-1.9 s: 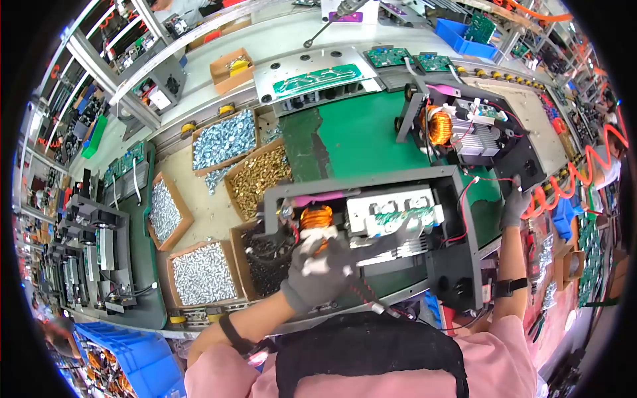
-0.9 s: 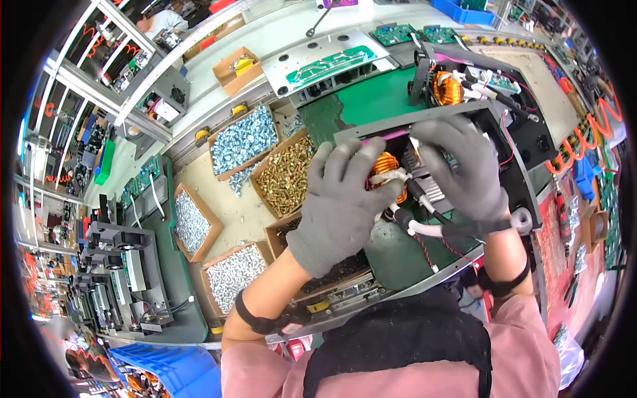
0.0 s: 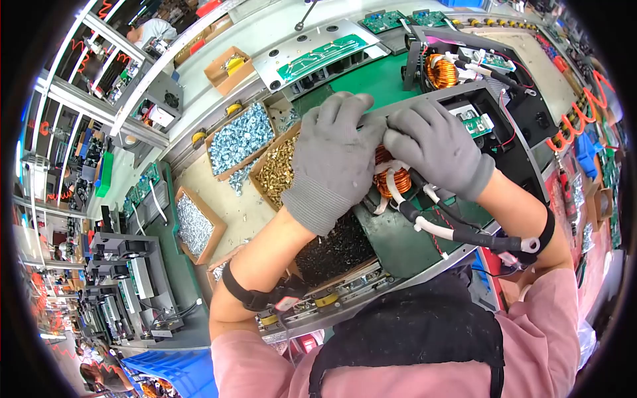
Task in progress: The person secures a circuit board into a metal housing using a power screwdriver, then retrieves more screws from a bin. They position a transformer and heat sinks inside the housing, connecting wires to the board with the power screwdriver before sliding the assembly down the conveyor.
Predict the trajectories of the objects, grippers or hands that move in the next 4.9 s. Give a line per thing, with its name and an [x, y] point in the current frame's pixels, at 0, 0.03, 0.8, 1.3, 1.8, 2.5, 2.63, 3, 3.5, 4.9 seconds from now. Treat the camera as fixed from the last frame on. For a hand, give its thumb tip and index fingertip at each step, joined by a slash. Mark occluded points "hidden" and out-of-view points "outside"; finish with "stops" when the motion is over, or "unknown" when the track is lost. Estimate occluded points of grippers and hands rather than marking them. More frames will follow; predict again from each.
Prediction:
left hand: [370, 145]/[377, 114] [372, 145]/[379, 116] [396, 156]/[387, 143] [359, 133]/[373, 119] [421, 32]/[420, 27] [424, 64]/[423, 28] [424, 62]/[425, 28] [439, 51]/[435, 40] [448, 48]/[448, 40] [383, 7]/[376, 4]
right hand: [397, 151]/[395, 138] [398, 155]/[396, 142] [425, 90]/[429, 99] [520, 84]/[508, 49] [445, 44]/[441, 34] [447, 44]/[440, 35] [449, 42]/[444, 34] [487, 71]/[466, 54] [489, 37]/[488, 41] [463, 63]/[462, 50]

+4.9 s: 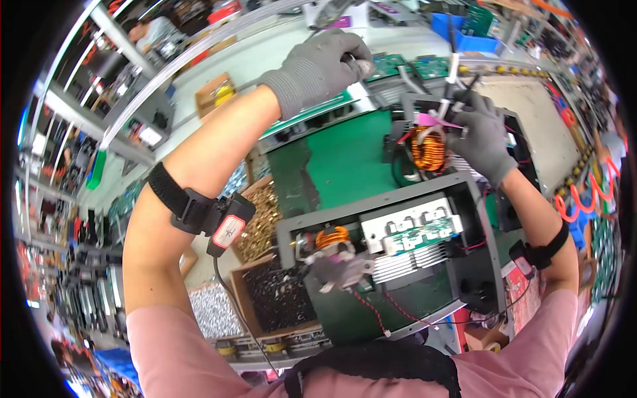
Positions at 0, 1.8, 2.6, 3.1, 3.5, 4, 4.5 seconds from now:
red pneumatic screwdriver: hidden [545, 257] [430, 387] [416, 380] [431, 352] [407, 356] [406, 207]
left hand: [365, 70]/[359, 64] [243, 108]/[261, 96] [344, 297]/[357, 306] [355, 271]/[373, 309] [347, 269]/[341, 261] [352, 244]/[346, 233] [353, 247]/[350, 235]
right hand: [452, 138]/[455, 122] [542, 270]/[551, 265] outside/[479, 382] [411, 385]/[440, 362] [400, 344]/[433, 292] [374, 339]/[391, 280] [368, 181]/[383, 151]

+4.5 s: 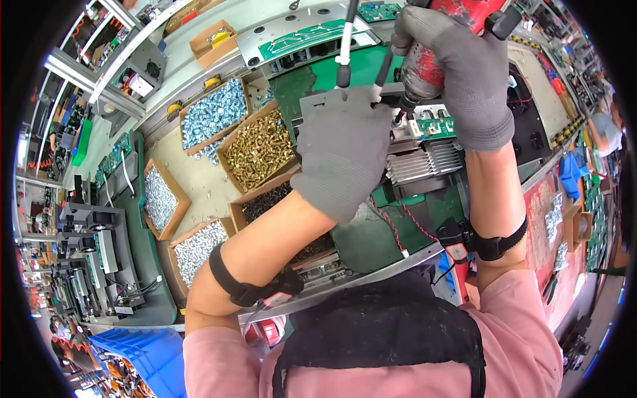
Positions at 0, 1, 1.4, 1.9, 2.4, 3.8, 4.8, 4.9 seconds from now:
red pneumatic screwdriver: [443, 45] [595, 200] [601, 198] hidden [544, 28] [525, 10] [547, 228] [547, 228]
left hand: [378, 132]/[376, 117] [436, 145]/[448, 165] [497, 128]/[489, 142] [471, 49]/[475, 42] [463, 56]/[465, 48] [510, 5]/outside [422, 198]/[437, 169] [407, 199]/[426, 179]
right hand: [412, 17]/[419, 4] [591, 200]/[602, 138] unknown

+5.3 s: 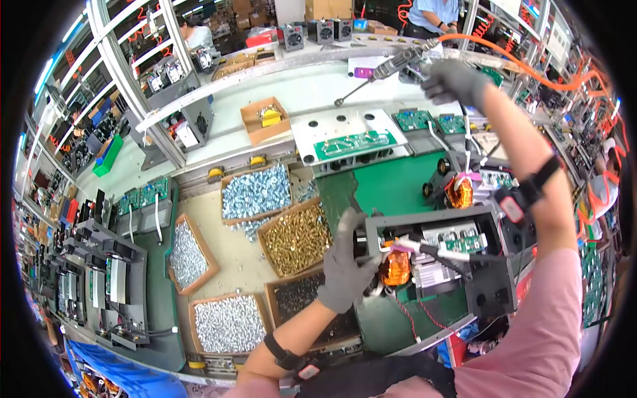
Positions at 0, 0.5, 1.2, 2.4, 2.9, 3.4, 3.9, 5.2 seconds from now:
black metal housing with copper coil and heat sinks: [443, 254] [442, 255] [439, 258] [429, 259] [427, 261] stops
black metal housing with copper coil and heat sinks: [488, 194] [488, 194] [488, 194] [488, 194] [488, 194] [488, 194] [488, 194] [482, 209]
grey pneumatic wrench with long socket shaft: [398, 63] [403, 61] [558, 184] [504, 216] [501, 217] [592, 209] [597, 167] [533, 175]
left hand: [382, 254]/[354, 212] [375, 257]/[363, 220] [380, 248]/[363, 218] [379, 253]/[354, 221] [367, 250]/[351, 218] [345, 250]/[363, 206] [492, 168]/[483, 144] [446, 182]/[462, 155]
right hand: [421, 65]/[423, 77] [413, 38]/[416, 43] [594, 160]/[583, 137] [529, 197]/[517, 192] [530, 205]/[519, 201] [622, 206]/[620, 196] [617, 167]/[612, 155] [543, 158]/[533, 160]

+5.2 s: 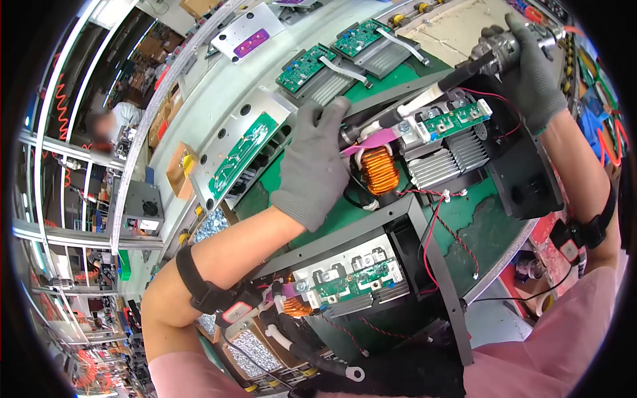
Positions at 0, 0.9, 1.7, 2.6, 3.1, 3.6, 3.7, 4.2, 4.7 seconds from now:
grey pneumatic wrench with long socket shaft: [503, 53] [499, 62] [78, 43] [156, 45] [189, 62] [194, 77] stops
green circuit board on heat sink with ribbon cable: [314, 76] [314, 76] [314, 76] [314, 76] [314, 76] [306, 61] [310, 58] [340, 64] [340, 64]
green circuit board on heat sink with ribbon cable: [368, 46] [368, 46] [368, 46] [368, 46] [368, 46] [368, 46] [368, 46] [379, 59] [375, 59]
left hand: [341, 155]/[340, 104] [344, 156]/[341, 104] [195, 239]/[188, 208] [184, 286]/[174, 268] [192, 287]/[181, 266] [200, 297]/[191, 279] [200, 298]/[191, 280] [193, 308]/[183, 291] [190, 312]/[182, 296]
right hand: [503, 20]/[489, 29] [513, 32]/[497, 34] unknown

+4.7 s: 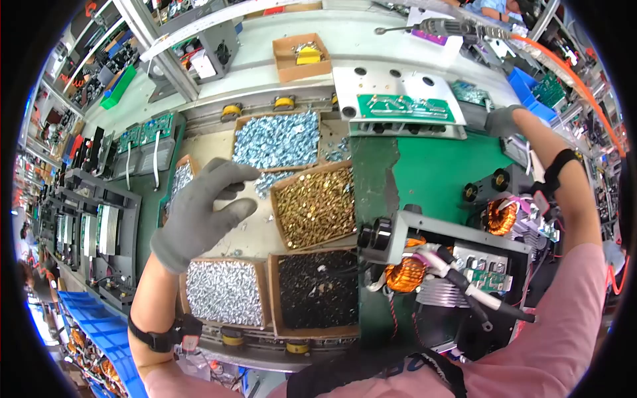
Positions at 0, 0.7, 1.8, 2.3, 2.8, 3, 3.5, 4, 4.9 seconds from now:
black metal housing with copper coil and heat sinks: [456, 279] [430, 264] [457, 272] stops
red pneumatic screwdriver: hidden [549, 353] outside [488, 396] outside [527, 396] [569, 305] [563, 280] [572, 257]
left hand: [249, 207]/[254, 177] [326, 219]/[322, 193] [398, 343]/[405, 333] [417, 310]/[422, 326] [433, 312]/[438, 330] [448, 354]/[431, 365] [450, 319]/[463, 302] [470, 309]/[477, 290] [477, 252]/[472, 228]

